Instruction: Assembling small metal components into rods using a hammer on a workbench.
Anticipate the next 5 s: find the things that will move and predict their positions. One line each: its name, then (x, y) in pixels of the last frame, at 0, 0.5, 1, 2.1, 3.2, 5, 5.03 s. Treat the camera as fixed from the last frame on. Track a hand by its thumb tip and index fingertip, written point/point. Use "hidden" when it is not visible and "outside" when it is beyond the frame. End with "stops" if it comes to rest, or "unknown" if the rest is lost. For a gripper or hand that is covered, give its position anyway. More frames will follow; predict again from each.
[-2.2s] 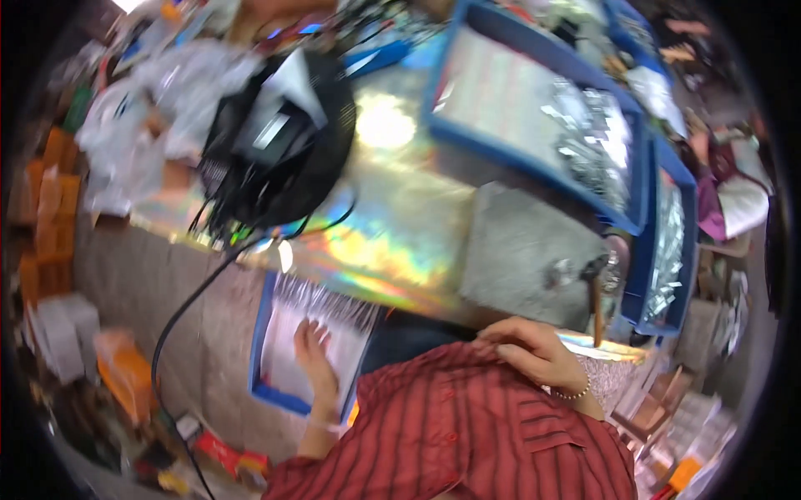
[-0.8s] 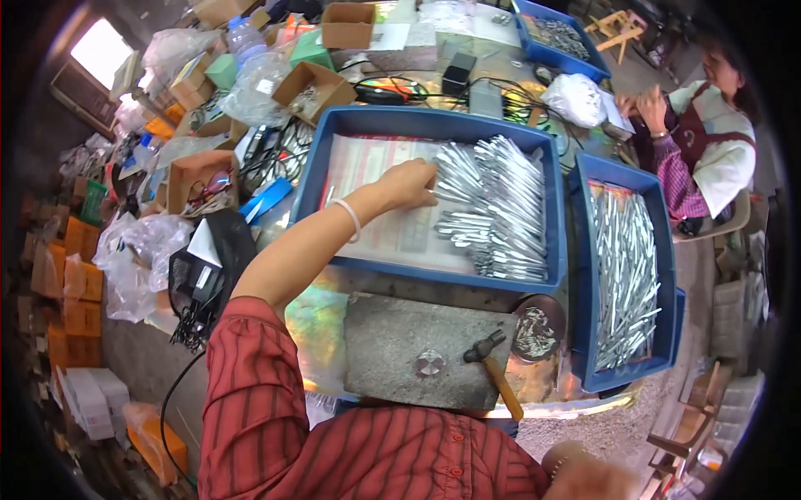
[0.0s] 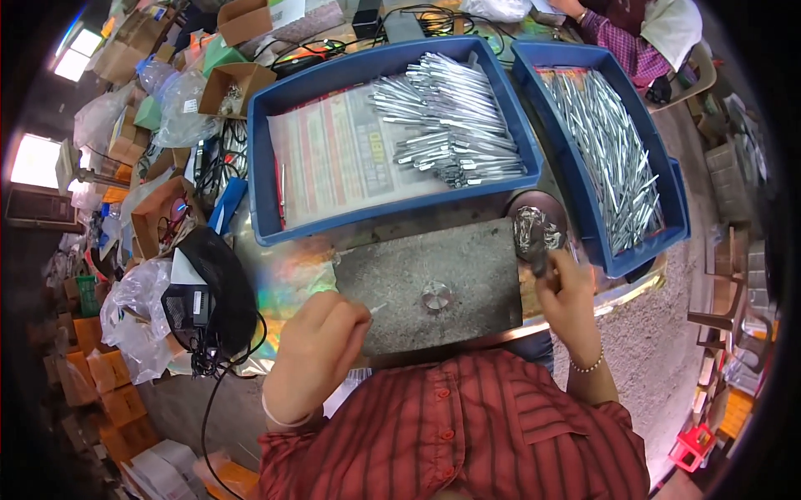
ball-peen hammer with wooden handle: (548, 269) (545, 228) (552, 223) (573, 226) (484, 301) (498, 294) (498, 294)
slim silver metal rod: (372, 311) (371, 310) (362, 311) (362, 311) (396, 304) stops
left hand: (359, 323)/(361, 317) (388, 312)/(389, 304) (395, 316)/(398, 310) (396, 317)/(401, 311) (415, 319)/(420, 310) (424, 306)/(424, 302) (425, 306)/(424, 302)
right hand: (543, 274)/(546, 260) (543, 237)/(550, 224) (549, 234)/(559, 234) (558, 231)/(556, 222) (450, 329)/(453, 311) (481, 312)/(480, 296) (481, 313)/(480, 297)

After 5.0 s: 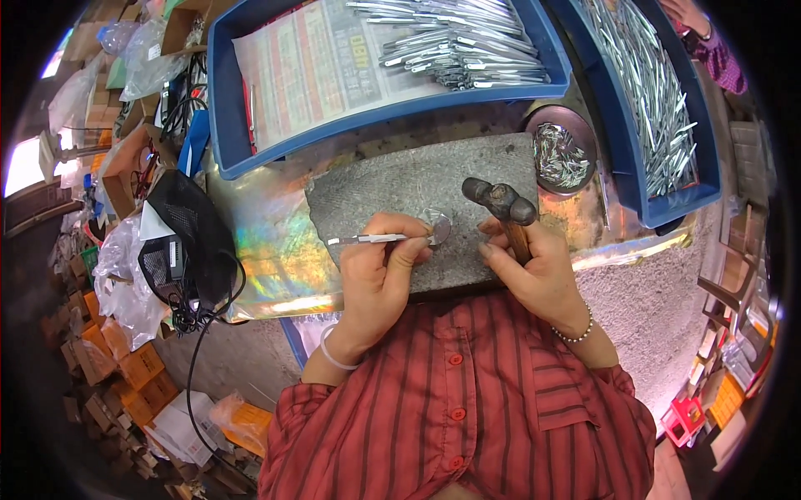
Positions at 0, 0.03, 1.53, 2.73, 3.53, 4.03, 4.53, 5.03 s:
ball-peen hammer with wooden handle: (513, 227) (513, 228) (521, 347) (555, 259) (499, 206) stops
slim silver metal rod: (378, 239) (378, 239) (449, 241) (326, 240) (354, 205) (405, 230) (446, 257) (462, 260)
silver metal compass leg with screw: (603, 200) (603, 200) hidden hidden hidden (579, 257) (477, 267) (482, 255)
left hand: (418, 240)/(418, 235) (419, 240)/(418, 235) (432, 242)/(442, 238) (377, 261)/(391, 255) (374, 218)/(383, 189) (430, 257)/(427, 205) (433, 273)/(444, 251) (447, 285)/(446, 266)
right hand: (490, 250)/(490, 229) (490, 250)/(490, 229) (546, 355)/(541, 304) (565, 291)/(571, 236) (604, 192)/(614, 168) (592, 241)/(581, 223) (470, 267)/(467, 249) (451, 274)/(461, 251)

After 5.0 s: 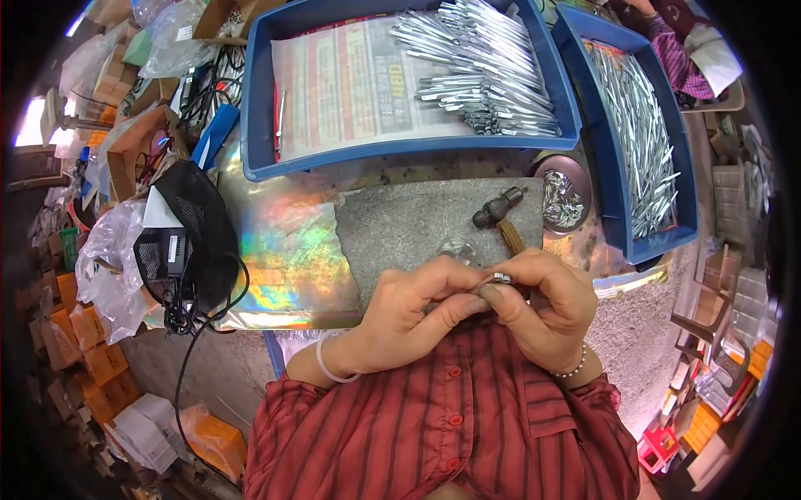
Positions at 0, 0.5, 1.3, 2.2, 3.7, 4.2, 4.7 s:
slim silver metal rod: (491, 280) (482, 284) (508, 303) (439, 278) (441, 287) (442, 304) (439, 304)
silver metal compass leg with screw: (504, 278) (489, 280) (515, 303) (600, 230) hidden hidden hidden
left hand: (476, 301)/(476, 285) (494, 264)/(490, 259) (536, 286)/(524, 282) (441, 273)/(434, 255) (438, 298)/(449, 285) (451, 327)/(432, 298) (443, 327)/(432, 306)
right hand: (488, 290)/(497, 271) (495, 223)/(507, 236) (539, 236)/(545, 251) (601, 232)/(607, 222) (428, 252)/(424, 252) (441, 265)/(442, 263) (434, 273)/(437, 272)

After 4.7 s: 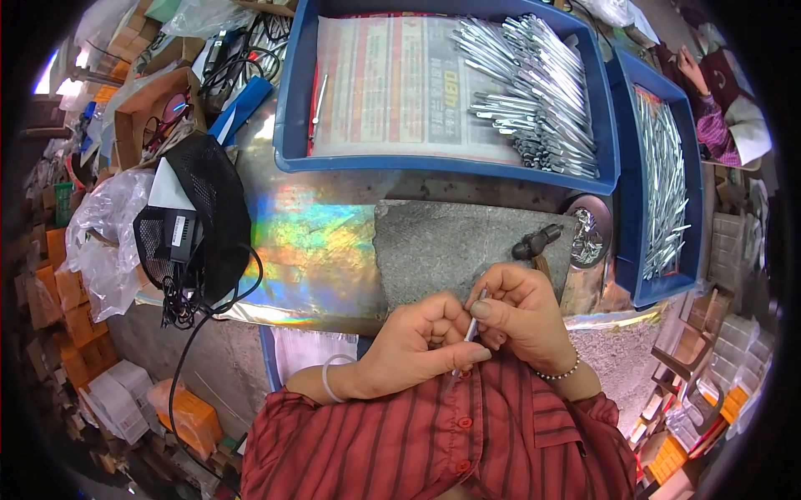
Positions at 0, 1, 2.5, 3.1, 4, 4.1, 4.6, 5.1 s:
ball-peen hammer with wooden handle: (538, 256) (538, 256) (538, 256) (536, 260) (596, 234) (599, 236) (630, 239) (606, 268)
slim silver metal rod: (471, 331) (315, 231) (328, 246) stops
slim silver metal rod: hidden hidden hidden (480, 69) (429, 297) (427, 299) (403, 284) (457, 277)
left hand: (474, 354)/(466, 334) (324, 240)/(312, 220) (466, 80)/(460, 72) (445, 63)/(444, 56) (436, 294)/(445, 288) (436, 292)/(445, 284) (438, 284)/(445, 274) (482, 304)/(488, 296)
right hand: (476, 304)/(476, 302) (537, 305)/(541, 287) (534, 292)/(550, 266) (540, 290)/(552, 269) (595, 246)/(602, 245) (597, 243)/(604, 247) (612, 239)/(607, 239) (583, 277)/(580, 269)

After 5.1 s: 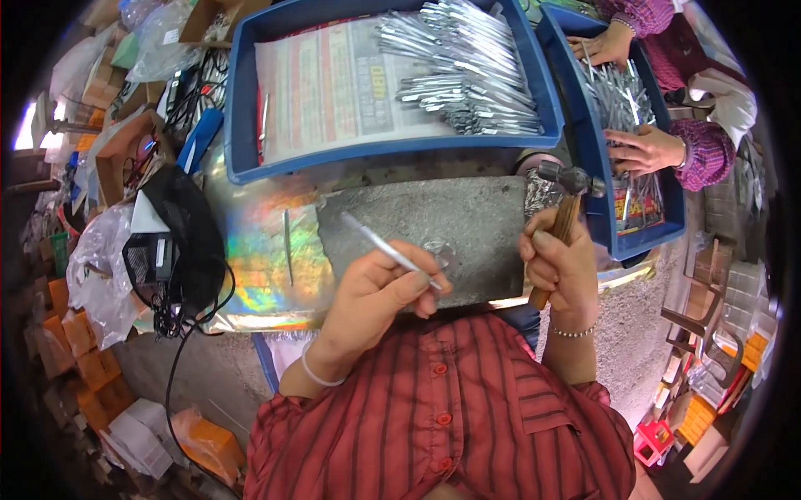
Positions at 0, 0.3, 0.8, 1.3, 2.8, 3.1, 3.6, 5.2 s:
ball-peen hammer with wooden handle: (562, 221) (509, 269) (500, 265) (497, 260) (505, 257) (503, 258) (494, 325) (627, 432)
slim silver metal rod: (392, 251) (407, 254) (398, 261) (386, 270) (391, 259) (393, 260) hidden (458, 272)
left hand: (420, 274)/(430, 267) (424, 278)/(433, 267) (415, 282)/(427, 276) (430, 292)/(428, 281) (421, 263)/(425, 261) (420, 263)/(426, 263) (433, 283)/(445, 272) (439, 270)/(452, 267)
right hand: (536, 234)/(533, 228) (471, 295)/(470, 277) (461, 301)/(454, 275) (455, 295)/(460, 268) (482, 276)/(483, 255) (482, 277)/(484, 255) (468, 331)/(467, 294) (568, 416)/(577, 391)

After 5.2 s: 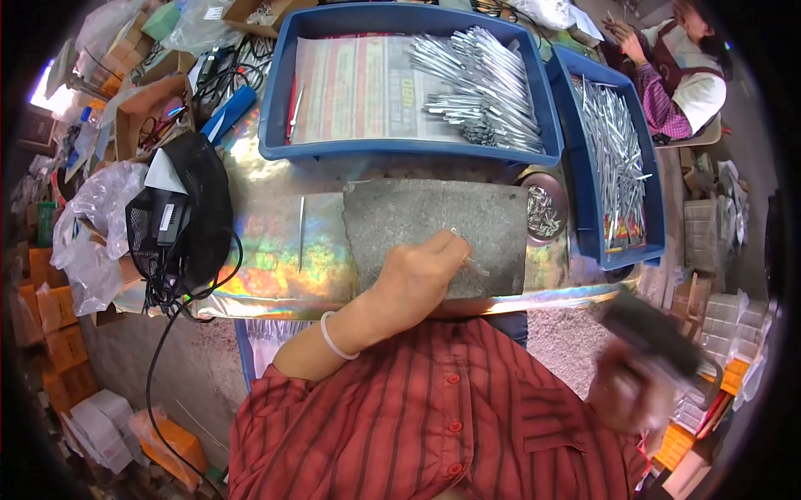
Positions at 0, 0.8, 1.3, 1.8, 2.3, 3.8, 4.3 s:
ball-peen hammer with wooden handle: (645, 362) (501, 241) stops
silver metal compass leg with screw: hidden hidden (571, 245) (512, 284) (483, 245) (476, 273) (490, 285)
slim silver metal rod: (468, 261) (391, 208) (414, 218) (475, 251) (466, 259) (468, 278) (483, 289)
left hand: (450, 260)/(464, 256) (417, 219)/(422, 204) (438, 229)/(441, 222) (468, 266)/(481, 246) (450, 281)/(457, 260) (488, 252)/(470, 259) (510, 269)/(487, 271)
right hand: (584, 373)/(592, 342) (550, 251)/(558, 227) (572, 257)/(578, 242) (525, 268)/(515, 258) (470, 258)/(477, 240) (480, 219)/(488, 228) (511, 229)/(515, 242)

